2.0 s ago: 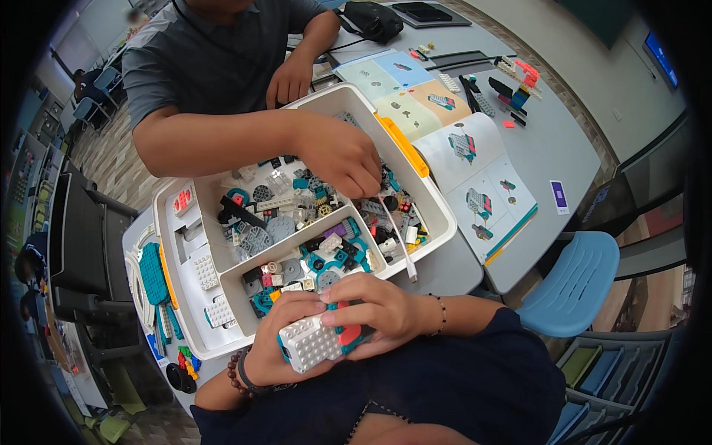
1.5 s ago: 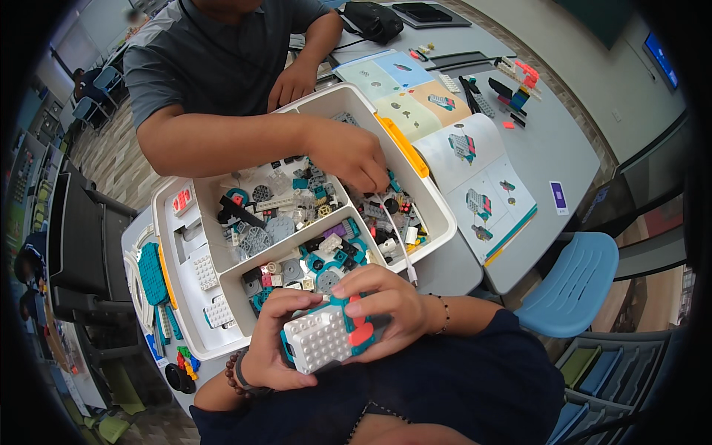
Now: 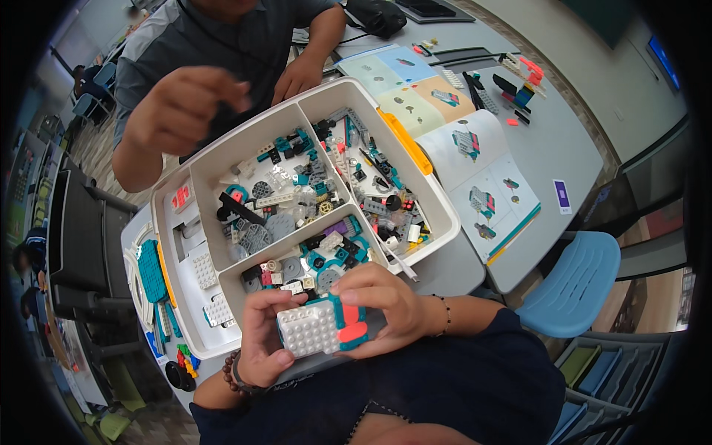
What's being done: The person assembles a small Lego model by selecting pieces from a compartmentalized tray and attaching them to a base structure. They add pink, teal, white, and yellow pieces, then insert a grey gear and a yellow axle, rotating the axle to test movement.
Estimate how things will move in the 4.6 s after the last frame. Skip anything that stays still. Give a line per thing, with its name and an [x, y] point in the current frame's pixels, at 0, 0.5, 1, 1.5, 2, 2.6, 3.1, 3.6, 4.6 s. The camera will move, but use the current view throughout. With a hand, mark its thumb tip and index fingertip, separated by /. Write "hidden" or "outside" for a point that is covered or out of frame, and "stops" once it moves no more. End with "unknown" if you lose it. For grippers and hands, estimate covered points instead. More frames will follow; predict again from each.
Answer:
white, teal and pink Lego model: [323, 326] [327, 334] [344, 336] [343, 337] [349, 352] [379, 362] [373, 363] [343, 349] [343, 323]
left hand: [289, 359]/[284, 291] [312, 371]/[308, 305] [333, 370]/[331, 308] [332, 372]/[332, 309] [335, 386]/[343, 323] [362, 379]/[358, 324] [357, 383]/[355, 331] [328, 367]/[328, 325] [321, 340]/[324, 312]
right hand: [343, 346]/[343, 295] [349, 351]/[352, 320] [359, 354]/[376, 334] [357, 352]/[381, 335] [377, 375]/[418, 359] [382, 399]/[425, 365] [396, 387]/[416, 354] [365, 381]/[390, 350] [413, 114]/[408, 106]

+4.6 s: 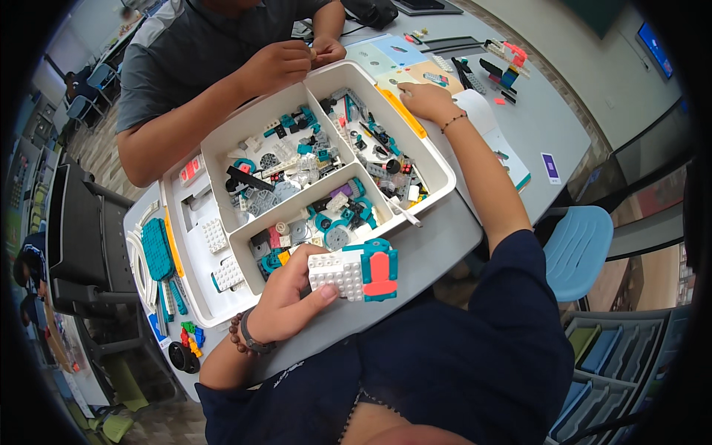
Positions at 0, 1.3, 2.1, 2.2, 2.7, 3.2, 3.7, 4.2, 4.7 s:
white, teal and pink Lego model: [354, 273] [370, 299] [372, 293] [375, 291] [379, 283] [386, 286] [392, 297] [367, 315] [350, 324]
left hand: [333, 290]/[334, 264] [360, 326]/[348, 294] [361, 317]/[353, 290] [364, 317]/[356, 288] [366, 312]/[355, 281] [372, 307]/[359, 281] [376, 320]/[362, 295] [359, 338]/[344, 312] [345, 344]/[328, 320]
right hand: [407, 95]/[402, 88] [379, 321]/[345, 291] [381, 292]/[347, 281] [385, 286]/[350, 280] [380, 249]/[351, 272] [394, 261]/[359, 269] [414, 288]/[374, 286] [390, 307]/[360, 317] [361, 321]/[331, 323]

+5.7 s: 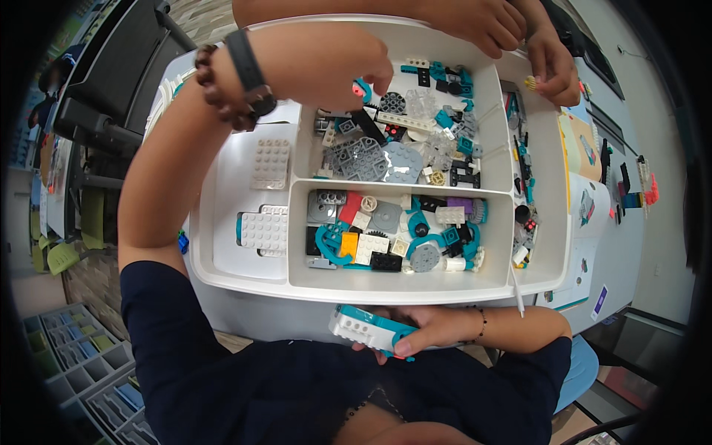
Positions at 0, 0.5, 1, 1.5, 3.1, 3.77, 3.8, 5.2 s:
white, teal and pink Lego model: [373, 330] [375, 341] [377, 342] [381, 346] [369, 310] [371, 314] stops
grey Lego gear: hidden hidden hidden [341, 156] outside outside outside outside
left hand: [354, 96]/[375, 86] [348, 105]/[354, 95] [364, 150]/[383, 125] [402, 127]/[406, 100] outside outside outside outside
right hand: [393, 351]/[350, 314] [396, 361]/[366, 323] [403, 359]/[371, 329] [403, 360]/[375, 333] [388, 321]/[349, 300] [390, 327]/[350, 301] [390, 327]/[350, 300] [386, 334]/[345, 301]

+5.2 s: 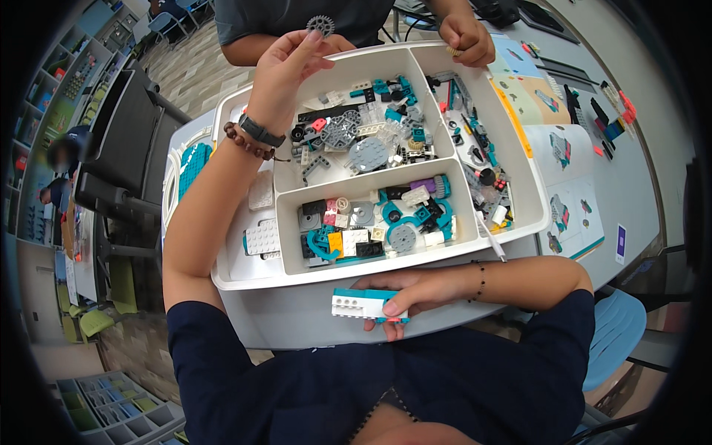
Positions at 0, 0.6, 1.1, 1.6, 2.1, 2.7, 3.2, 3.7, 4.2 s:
white, teal and pink Lego model: [369, 305] [366, 310] [372, 311] [378, 315] [376, 321] [372, 316] [367, 313] stops
grey Lego gear: [320, 27] hidden hidden hidden hidden hidden hidden [351, 68] [337, 65]
left hand: [313, 36]/[320, 38] [301, 44]/[313, 41] [322, 31]/[327, 40] [333, 56]/[337, 51] [384, 244]/[403, 236] [400, 222]/[422, 203] [416, 181]/[419, 175] [341, 69]/[339, 82] [330, 68]/[330, 79]
right hand: [381, 311]/[350, 298] [380, 315]/[349, 303] [385, 316]/[352, 299] [398, 327]/[371, 316] [395, 325]/[372, 312] [388, 321]/[374, 319] [382, 317]/[347, 302] stops

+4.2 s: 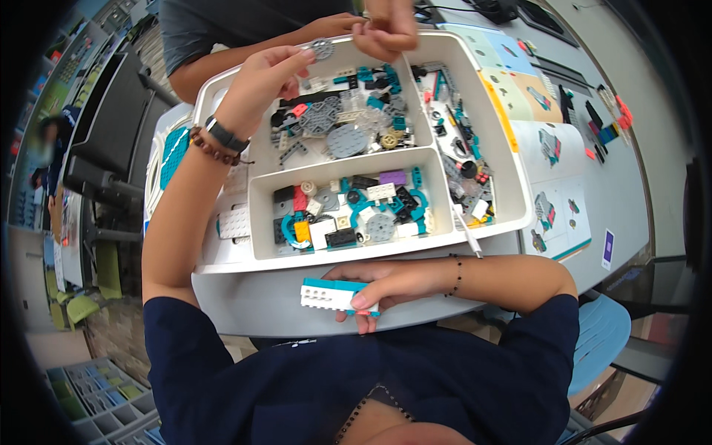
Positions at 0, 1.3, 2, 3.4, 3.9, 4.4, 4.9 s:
white, teal and pink Lego model: [338, 296] [352, 310] [335, 307] [341, 309] [338, 307] [342, 300] [348, 300]
grey Lego gear: [320, 49] hidden [297, 153] stops
left hand: [313, 52]/[314, 63] [319, 355]/[345, 316] [323, 319]/[329, 295] [324, 322]/[335, 291] [327, 323]/[338, 289] [328, 324]/[343, 290] [334, 321]/[345, 280]
right hand: [351, 302]/[324, 289] [352, 323]/[317, 299] [347, 338]/[324, 287] [566, 149]/[562, 129] [529, 172]/[534, 148] [531, 171]/[538, 147] [558, 159]/[561, 138]

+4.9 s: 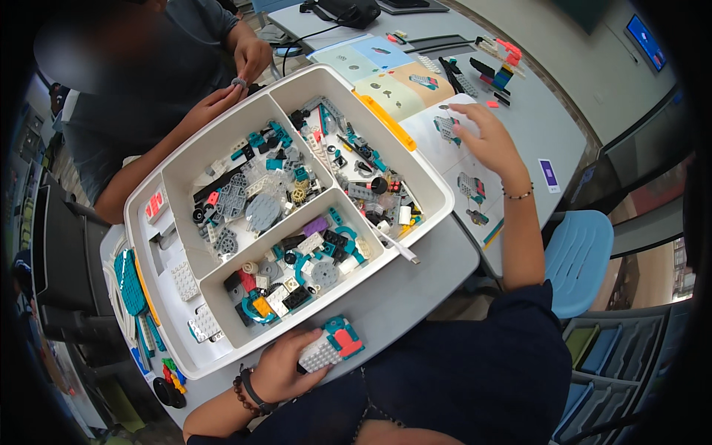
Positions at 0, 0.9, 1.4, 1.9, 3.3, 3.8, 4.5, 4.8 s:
white, teal and pink Lego model: [330, 345] [328, 360] [320, 379] [319, 376] [301, 376] [256, 275] [278, 286] [301, 288]
small white Lego piece with yellow axle: [400, 34] [400, 34] hidden hidden [460, 116] [386, 205] [321, 334] [363, 312]
left hand: [329, 368]/[319, 331] [327, 382]/[310, 351] [311, 384]/[312, 358] [312, 384]/[306, 354] [290, 421]/[281, 334] [253, 339]/[234, 244] [298, 330]/[251, 261] [322, 329]/[268, 274]
right hand: [460, 130]/[455, 109] [414, 35]/[407, 27] [396, 37]/[390, 30] [404, 34]/[405, 34] [496, 134]/[474, 109] [394, 271]/[406, 270] [373, 346]/[373, 359] [376, 339]/[373, 348]

